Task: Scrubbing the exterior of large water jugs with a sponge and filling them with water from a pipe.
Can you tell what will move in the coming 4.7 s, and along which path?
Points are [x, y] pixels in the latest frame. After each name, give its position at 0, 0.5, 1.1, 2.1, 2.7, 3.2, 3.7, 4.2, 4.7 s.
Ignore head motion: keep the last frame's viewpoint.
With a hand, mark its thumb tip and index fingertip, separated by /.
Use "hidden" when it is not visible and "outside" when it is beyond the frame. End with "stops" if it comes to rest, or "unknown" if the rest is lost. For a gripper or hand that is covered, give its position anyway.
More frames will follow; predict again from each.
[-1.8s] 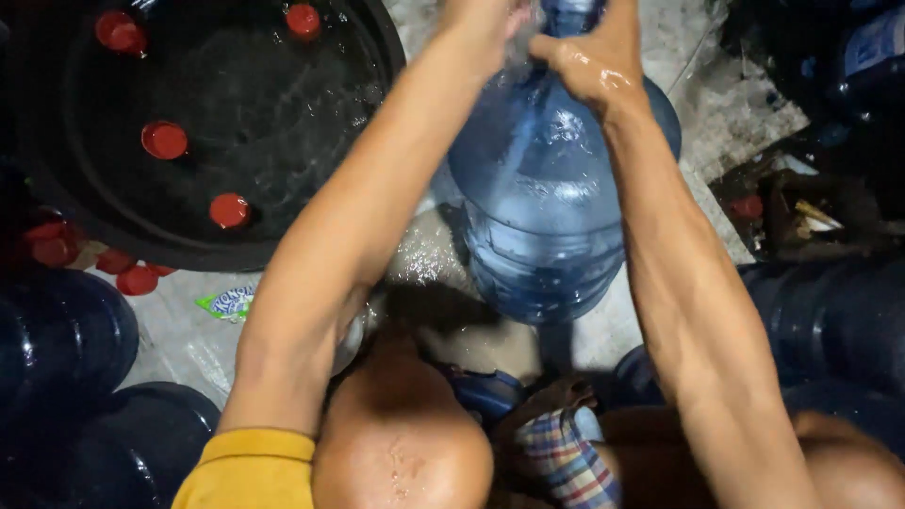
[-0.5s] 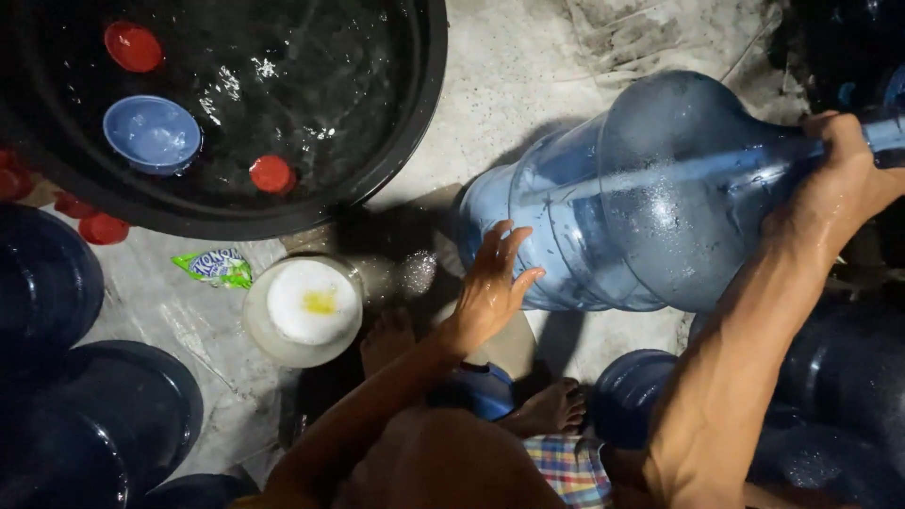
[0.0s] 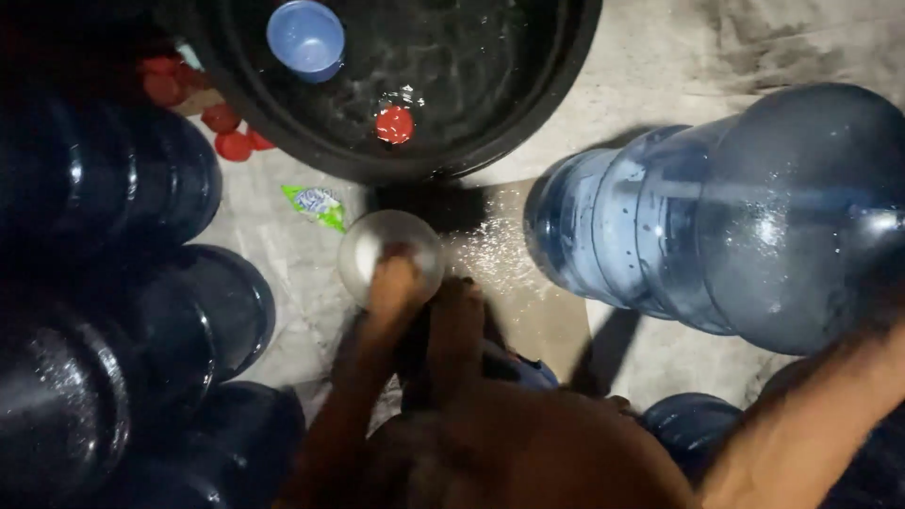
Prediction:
large translucent blue water jug: [712, 229] [688, 236] [659, 215] [665, 201] [703, 213] [706, 199] [700, 213] [699, 223] [706, 227]
long white pipe: [903, 209] [826, 226] [890, 208] outside outside outside outside outside outside
yellow sponge with steel scourer: hidden hidden [517, 211] [538, 185] [636, 94] [615, 162] [628, 119] [522, 184] [606, 196]
left hand: [431, 274]/[424, 259] [392, 288]/[375, 276] [526, 234]/[524, 208] [559, 202]/[552, 183] [643, 109]/[638, 99] [592, 197]/[597, 171] [618, 154]/[617, 142] [517, 171]/[526, 174] [592, 216]/[595, 213]

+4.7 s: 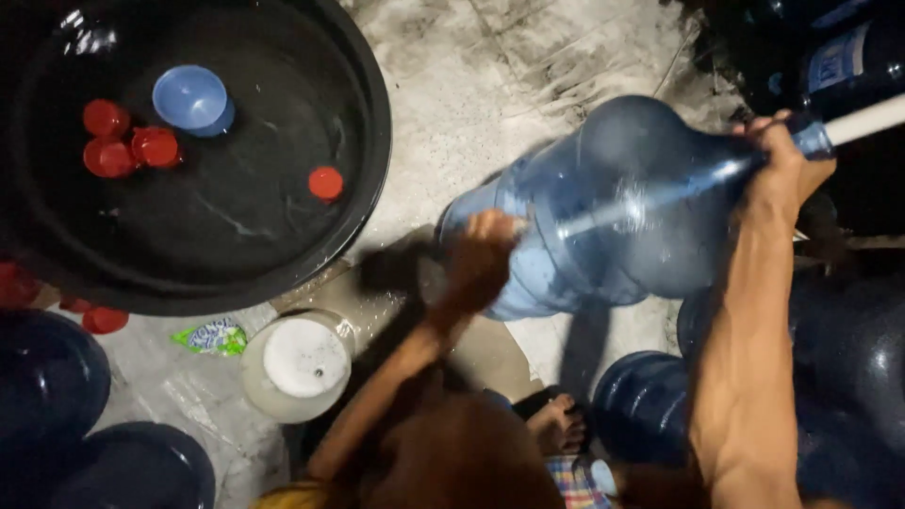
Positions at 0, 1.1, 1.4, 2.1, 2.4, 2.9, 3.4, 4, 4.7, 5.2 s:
long white pipe: [820, 139] [796, 158] [795, 151] [793, 140] [810, 140] [816, 134] [806, 123] [799, 121] [813, 128] [804, 125]
yellow sponge with steel scourer: [512, 229] [483, 235] [487, 216] [544, 318] [452, 251] [576, 316] [564, 224] [576, 250] [567, 223] [548, 205]
left hand: [508, 244]/[510, 241] [502, 245]/[506, 233] [483, 241]/[482, 224] [522, 319]/[538, 300] [470, 262]/[465, 248] [559, 308]/[580, 291] [561, 247]/[566, 237] [554, 255]/[557, 245] [565, 231]/[567, 214] [554, 217]/[560, 198]
right hand: [766, 134]/[778, 123] [754, 140]/[766, 126] [749, 144]/[763, 130] [754, 135]/[763, 121] [761, 139]/[771, 123] [773, 129]/[778, 119] [760, 125]/[770, 115] [753, 119]/[764, 111] [765, 127]/[774, 120] [755, 115]/[766, 111]

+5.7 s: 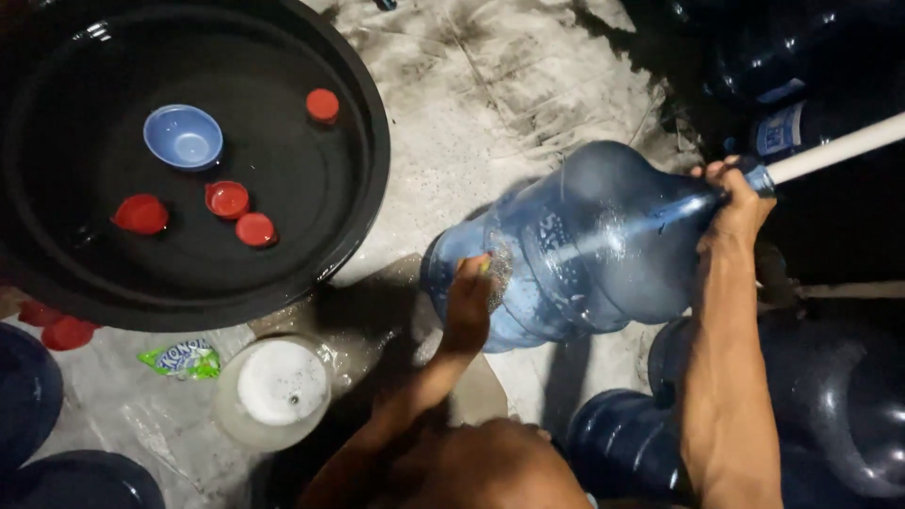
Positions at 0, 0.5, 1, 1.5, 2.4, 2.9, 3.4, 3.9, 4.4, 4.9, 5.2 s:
large translucent blue water jug: [573, 252] [574, 241] [561, 242] [558, 244] [559, 237] [564, 233] [580, 262] [576, 252] [552, 235] stops
long white pipe: [764, 177] [757, 168] [750, 174] [745, 184] [745, 184] [747, 180] [751, 180] [759, 181] [742, 176] [728, 180] [732, 177]
yellow sponge with steel scourer: [493, 271] [543, 227] [549, 247] [523, 163] [520, 196] [522, 183] [480, 295] [525, 244] [525, 194] [540, 279] [522, 221]
left hand: [491, 282]/[496, 258] [555, 249]/[552, 244] [541, 242]/[543, 248] [531, 200]/[521, 198] [533, 224]/[535, 223] [526, 219]/[527, 202] [482, 289]/[478, 282] [543, 252]/[523, 227] [537, 220]/[533, 212] [539, 263]/[538, 263] [533, 247]/[532, 229]
right hand: [726, 174]/[729, 163] [715, 170]/[723, 157] [713, 167]/[718, 161] [703, 181]/[713, 179] [709, 175]/[717, 179] [705, 170]/[714, 184] [699, 180]/[716, 168] [708, 177]/[721, 164] [696, 170]/[713, 172] [698, 164]/[703, 173] [699, 175]/[702, 183]

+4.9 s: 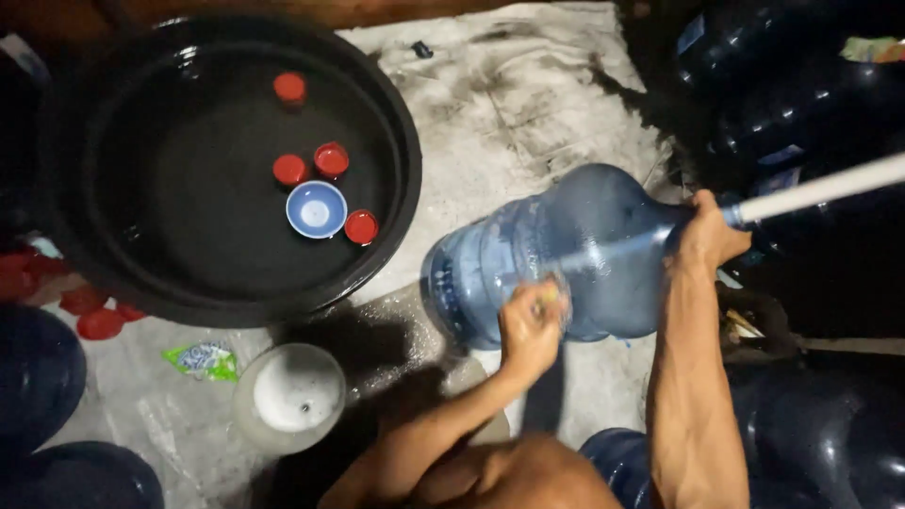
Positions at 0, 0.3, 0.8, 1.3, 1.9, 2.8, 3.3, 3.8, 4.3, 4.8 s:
large translucent blue water jug: [559, 262] [563, 263] [570, 280] [569, 287] [567, 291] [560, 288] [564, 283] [568, 269] [578, 275] [592, 262]
long white pipe: [735, 213] [739, 210] [749, 234] [746, 232] [745, 241] [726, 229] [729, 216] [717, 166] [716, 171] [727, 154]
yellow sponge with steel scourer: [552, 294] [537, 237] [507, 213] [488, 273] [525, 264] [537, 280] [408, 295] [286, 380] stops
small blue plastic bowl: [317, 209] [317, 209] [317, 209] [317, 209] [317, 209] [317, 209] [317, 209] [317, 209] [293, 143] [271, 180]
left hand: [551, 279]/[549, 279] [545, 264]/[546, 246] [510, 212]/[508, 206] [485, 269]/[497, 264] [520, 265]/[521, 246] [520, 286]/[529, 261] [419, 309]/[422, 299] [278, 226]/[286, 225] [296, 183]/[265, 175] [229, 205]/[187, 204]
right hand: [706, 197]/[711, 206] [707, 207]/[710, 215] [708, 235]/[722, 217] [710, 245]/[716, 216] [710, 248]/[716, 222] [688, 237]/[695, 216] [698, 228]/[698, 204] [671, 172]/[697, 182] [668, 183]/[679, 192] [681, 165]/[688, 169]

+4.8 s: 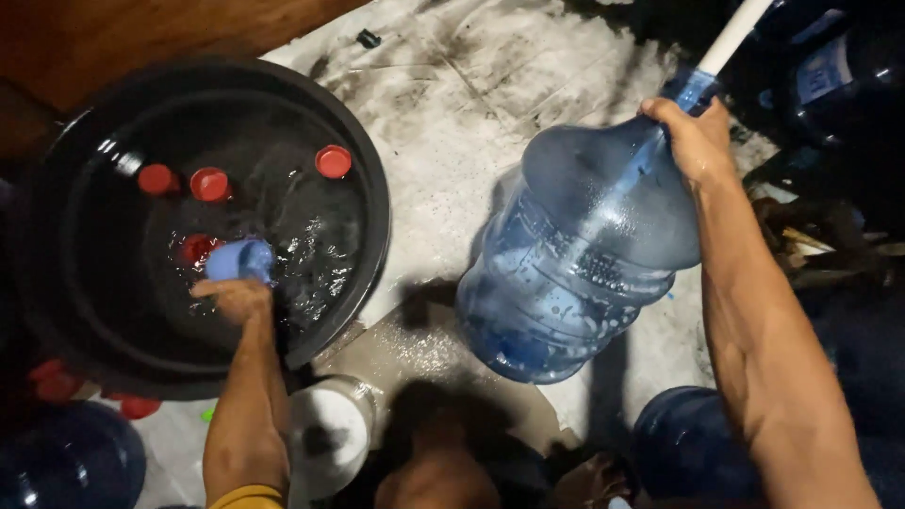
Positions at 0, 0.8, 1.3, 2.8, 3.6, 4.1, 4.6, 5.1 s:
large translucent blue water jug: [587, 240] [583, 240] [569, 248] [572, 254] [604, 244] [594, 245] [547, 184] [488, 162]
long white pipe: [704, 75] [683, 59] [673, 63] [590, 87] [698, 93] [662, 93] outside [228, 261]
small blue plastic bowl: [239, 263] [625, 64] [666, 90] hidden [275, 276] [323, 250] hidden hidden
left hand: [236, 279]/[200, 291] [594, 89]/[550, 52] [569, 138]/[575, 48] [555, 46]/[561, 32] [286, 288]/[236, 287] [310, 241]/[268, 255] [472, 187]/[498, 117] [367, 236]/[353, 168]
right hand: [654, 106]/[665, 106] [635, 92]/[658, 81] [648, 86]/[656, 78] [544, 146]/[581, 81] [656, 137]/[659, 112] [609, 128]/[629, 99] [457, 137]/[479, 90] [423, 240]/[427, 208]

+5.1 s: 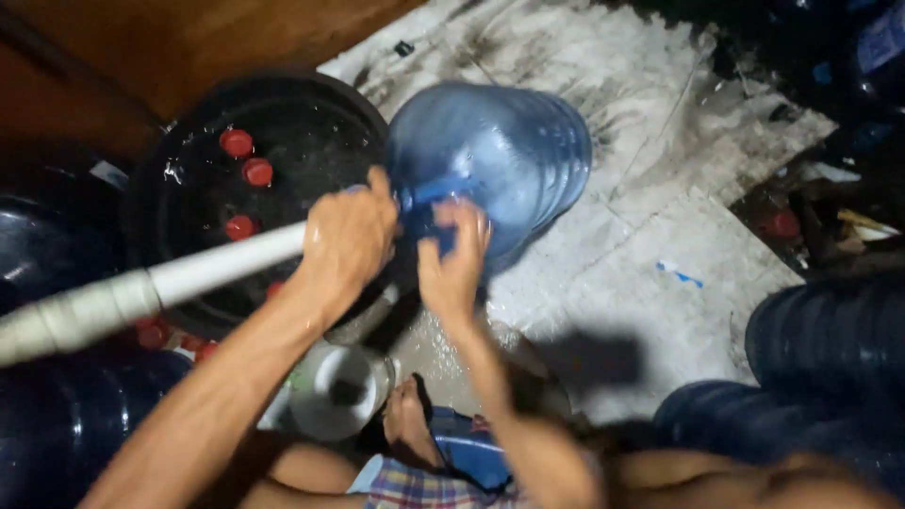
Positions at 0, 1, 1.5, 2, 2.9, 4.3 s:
large translucent blue water jug: [484, 167] [496, 208] [500, 189] [488, 180] [513, 192] [525, 189]
long white pipe: [276, 249] [450, 366] [420, 373] [430, 352] [439, 356] [440, 348]
left hand: [386, 233]/[372, 176] [454, 390]/[433, 370] [384, 410]/[401, 415] [413, 378]/[416, 407] [420, 371]/[422, 387] [431, 375]/[433, 393]
right hand: [423, 234]/[423, 206] [452, 335]/[441, 329] [435, 312]/[431, 295] [440, 315]/[431, 300] [445, 311]/[437, 304] [448, 309]/[437, 305]

